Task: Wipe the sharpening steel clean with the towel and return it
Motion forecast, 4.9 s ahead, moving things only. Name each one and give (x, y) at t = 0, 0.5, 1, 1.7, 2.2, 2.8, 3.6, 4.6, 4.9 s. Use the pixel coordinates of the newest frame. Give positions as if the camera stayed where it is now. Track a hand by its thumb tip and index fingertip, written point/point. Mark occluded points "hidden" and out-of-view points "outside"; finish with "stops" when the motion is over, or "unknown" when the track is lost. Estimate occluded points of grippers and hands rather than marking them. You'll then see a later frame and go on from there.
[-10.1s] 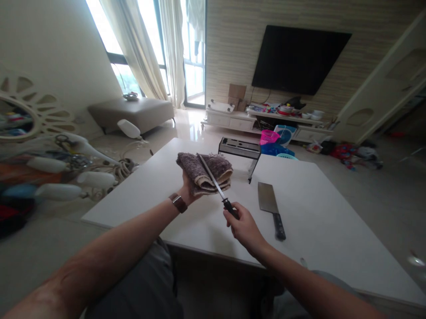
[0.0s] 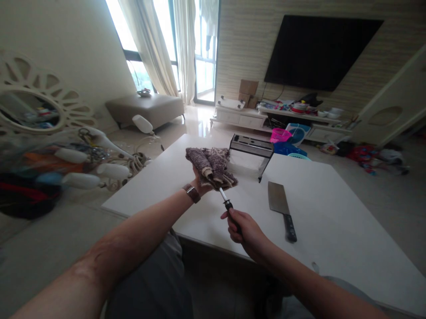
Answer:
black-handled sharpening steel: (226, 199) (229, 194) (247, 185) (252, 184) (286, 97) (269, 98) (263, 106) (250, 137) (251, 137)
folded brown towel: hidden (194, 157) (185, 157) (180, 159) (208, 174) (237, 210) (233, 213) stops
right hand: (228, 207)/(223, 217) (240, 206)/(239, 207) (264, 187)/(268, 187) (272, 181)/(282, 179) (295, 80)/(308, 72) (281, 72)/(291, 66) (267, 85)/(274, 83) (253, 127)/(256, 124) (257, 127)/(257, 122)

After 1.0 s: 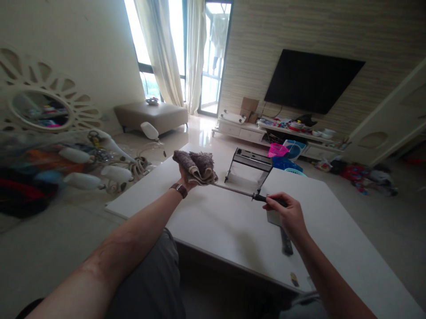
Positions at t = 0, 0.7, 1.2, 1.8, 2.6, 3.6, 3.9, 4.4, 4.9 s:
black-handled sharpening steel: (250, 196) (255, 195) (286, 128) (272, 124) (266, 128) (253, 153) stops
folded brown towel: (196, 167) (191, 168) (214, 183) (239, 219) (234, 222) stops
left hand: (190, 155)/(206, 155) (181, 157)/(197, 154) (206, 165)/(222, 171) (232, 195)/(246, 208) (229, 202)/(227, 195) (231, 199)/(232, 195) stops
right hand: (265, 199)/(268, 198) (272, 193)/(281, 192) (293, 113)/(302, 108) (281, 104)/(289, 100) (269, 111)/(275, 109) (256, 143)/(258, 141) (259, 144)/(259, 139) (259, 144)/(263, 140) (277, 236)/(289, 242)

